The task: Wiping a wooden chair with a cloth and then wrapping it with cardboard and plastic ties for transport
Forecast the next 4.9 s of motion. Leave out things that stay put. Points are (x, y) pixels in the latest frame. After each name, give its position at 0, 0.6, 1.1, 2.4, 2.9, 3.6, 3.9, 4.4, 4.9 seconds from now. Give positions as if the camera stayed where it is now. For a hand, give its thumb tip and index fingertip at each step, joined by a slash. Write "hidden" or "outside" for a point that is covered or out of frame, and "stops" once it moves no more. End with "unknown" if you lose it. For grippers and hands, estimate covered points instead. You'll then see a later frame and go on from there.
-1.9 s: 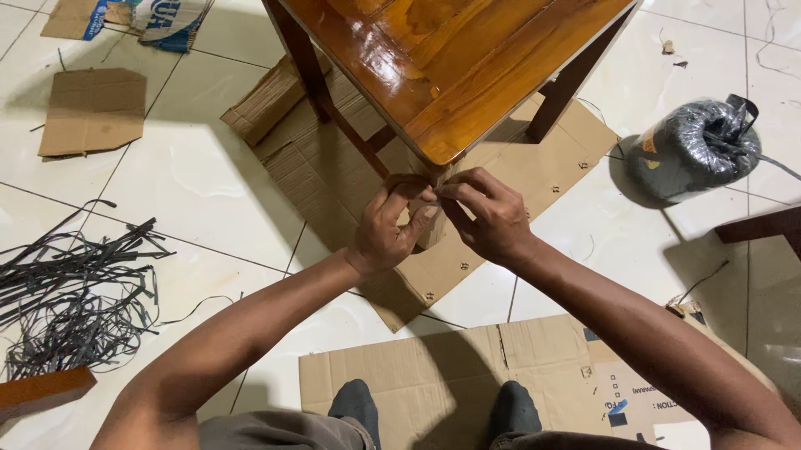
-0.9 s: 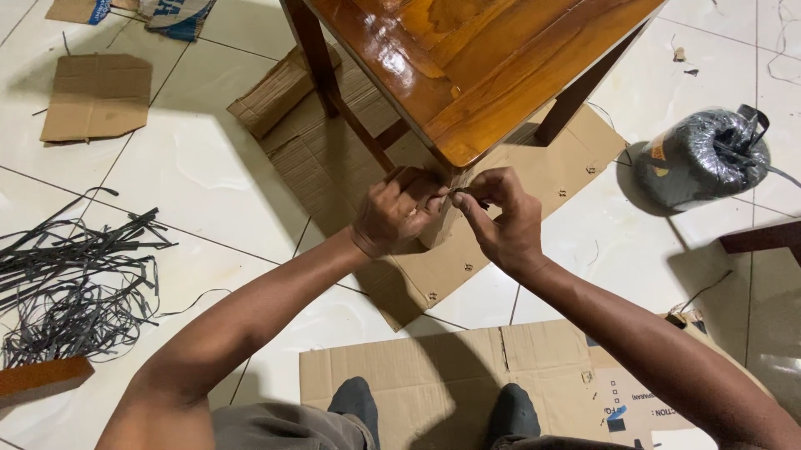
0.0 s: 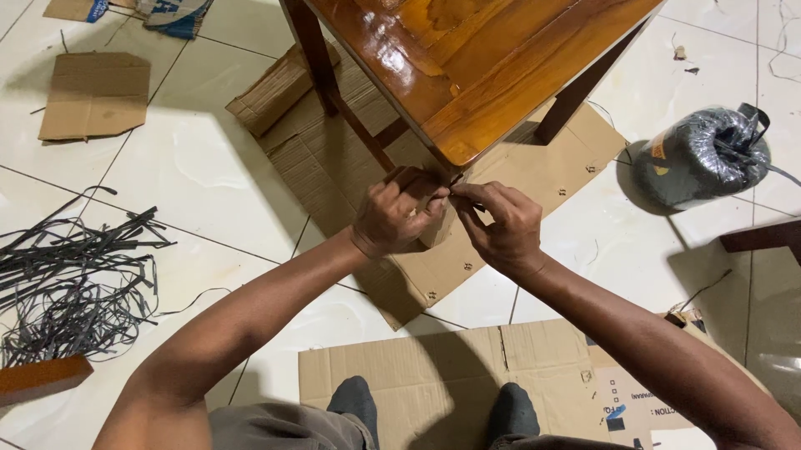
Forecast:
left hand: (454, 196)/(431, 197) (449, 192)/(428, 197) (436, 199)/(416, 208) (441, 196)/(421, 167) (441, 199)/(428, 161) (434, 209)/(420, 165) (426, 258)/(415, 241) (480, 353)/(484, 332) (523, 382)/(530, 367)
right hand: (461, 194)/(456, 193) (453, 201)/(451, 196) (452, 203)/(451, 194) (467, 208)/(474, 176) (454, 203)/(470, 176) (457, 211)/(474, 169) (486, 223)/(493, 192) (614, 306)/(613, 294) outside

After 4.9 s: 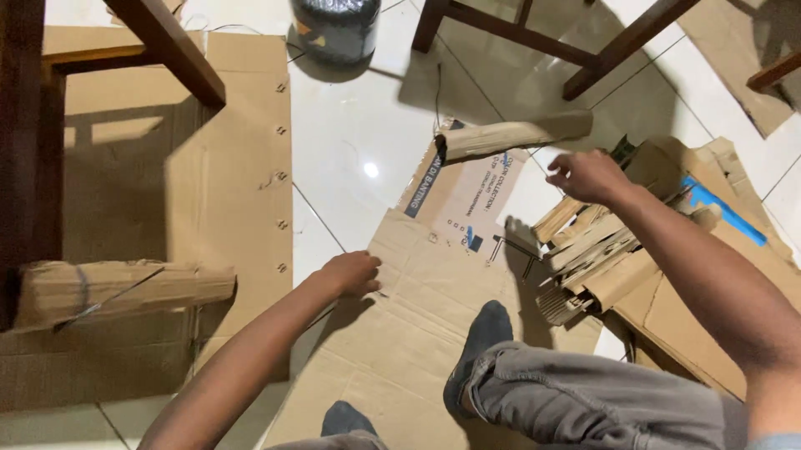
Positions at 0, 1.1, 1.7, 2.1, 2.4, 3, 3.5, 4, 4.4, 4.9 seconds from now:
black plastic tie: hidden hidden hidden hidden hidden hidden hidden outside outside (52, 404)
left hand: (376, 283)/(377, 264) outside outside outside outside outside outside outside outside (55, 408)/(59, 404)
right hand: (553, 181)/(553, 174) (301, 320)/(293, 313) (323, 274)/(317, 269) (346, 226)/(340, 225) (356, 212)/(350, 209) (291, 269)/(287, 263) (289, 286)/(282, 282) (277, 285)/(272, 282) (187, 349)/(183, 342) (9, 428)/(24, 406)

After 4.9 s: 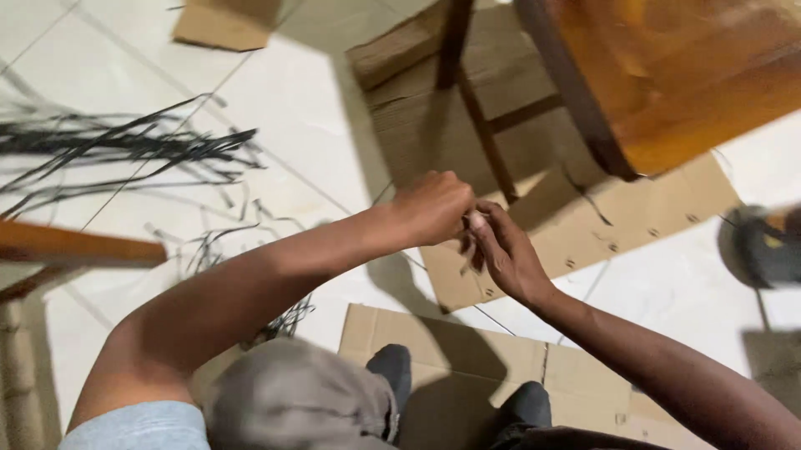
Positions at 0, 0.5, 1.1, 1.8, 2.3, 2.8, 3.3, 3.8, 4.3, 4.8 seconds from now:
black plastic tie: (471, 228) (564, 249) (535, 223) (528, 232) (536, 244) (510, 232) (530, 223) (506, 237) stops
left hand: (459, 227)/(456, 226) (490, 212)/(490, 212) (528, 223)/(518, 189) (513, 229)/(524, 167) (499, 213)/(508, 202) (496, 229)/(506, 214) (514, 221)/(497, 238) (517, 225)/(506, 226) (512, 239)/(500, 241) (505, 245)/(500, 240)
right hand: (473, 221)/(462, 211) (617, 264)/(610, 275) (557, 208)/(551, 209) (524, 229)/(527, 200) (530, 238)/(518, 234) (521, 232)/(538, 215) (549, 234)/(553, 230) (511, 246)/(511, 248) (507, 260)/(505, 261) (518, 229)/(515, 233)

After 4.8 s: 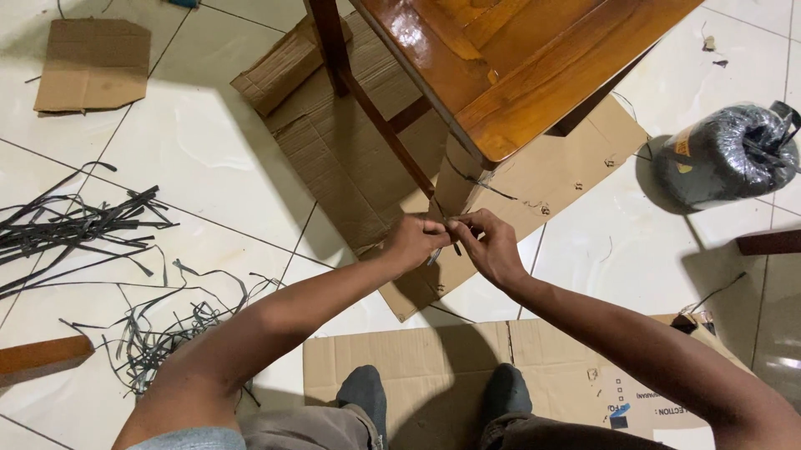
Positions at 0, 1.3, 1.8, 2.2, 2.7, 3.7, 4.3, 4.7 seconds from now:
black plastic tie: (447, 233) (446, 227) (447, 222) (447, 224) (442, 223) (440, 225) (443, 211) (443, 211)
left hand: (450, 241)/(444, 238) (445, 218)/(439, 228) (435, 223)/(431, 221) (445, 220)/(423, 229) (438, 235)/(431, 234) (440, 225)/(433, 230) (439, 197)/(416, 196) (436, 206)/(420, 208)
right hand: (453, 226)/(453, 229) (453, 235)/(456, 233) (455, 227)/(455, 233) (452, 232)/(455, 229) (453, 233)/(453, 232) (453, 234)/(454, 233) (464, 234)/(464, 232) (468, 230)/(470, 228)

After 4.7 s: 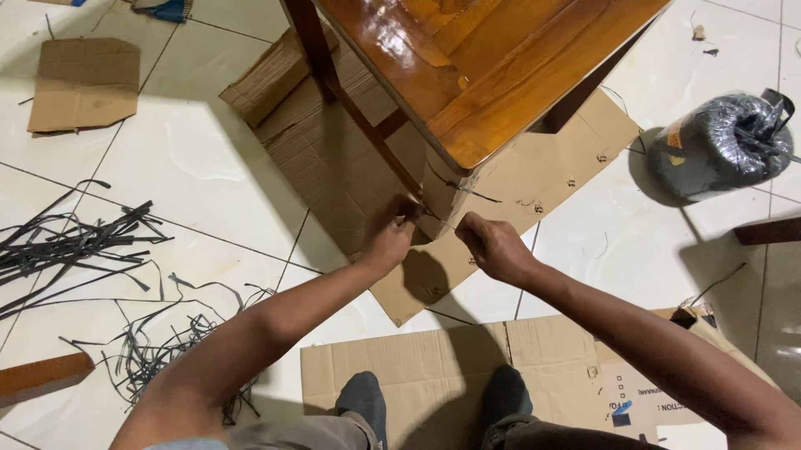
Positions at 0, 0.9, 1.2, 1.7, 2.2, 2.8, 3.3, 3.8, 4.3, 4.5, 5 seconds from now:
left hand: (428, 214)/(413, 216) (431, 232)/(430, 232) (427, 223)/(426, 227) (440, 223)/(438, 224) (438, 220)/(432, 221) (442, 223)/(431, 222) (436, 229)/(426, 225) (431, 228)/(436, 225) (431, 230)/(433, 227) (431, 231)/(431, 227) (438, 224)/(419, 246)
right hand: (461, 237)/(463, 235) (451, 236)/(445, 229) (444, 232)/(445, 229) (447, 232)/(446, 229) (447, 231)/(456, 229) (448, 230)/(448, 230) (444, 232)/(442, 226) (444, 230)/(442, 227) (442, 234)/(437, 229) stops

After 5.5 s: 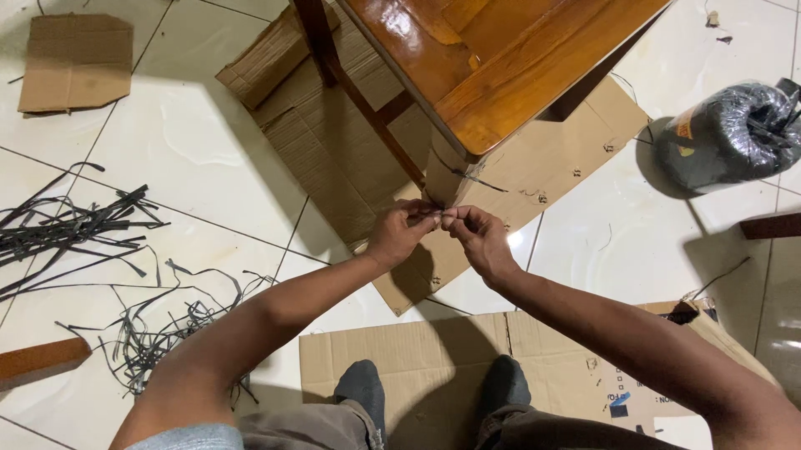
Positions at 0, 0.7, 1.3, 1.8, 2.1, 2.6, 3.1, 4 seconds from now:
black plastic tie: hidden hidden hidden hidden hidden hidden (201, 273) (336, 234)
left hand: (438, 214)/(429, 222) (434, 197)/(418, 223) (441, 195)/(421, 218) (435, 209)/(437, 203) (427, 209)/(425, 206) (282, 246)/(287, 241) (256, 285)/(246, 287) (340, 218)/(336, 210)
right hand: (444, 220)/(443, 219) (453, 224)/(455, 224) (453, 236)/(460, 247) (460, 245)/(466, 257) (440, 272)/(447, 278) (434, 293)/(440, 289) (440, 291)/(444, 289) (405, 262)/(403, 252)

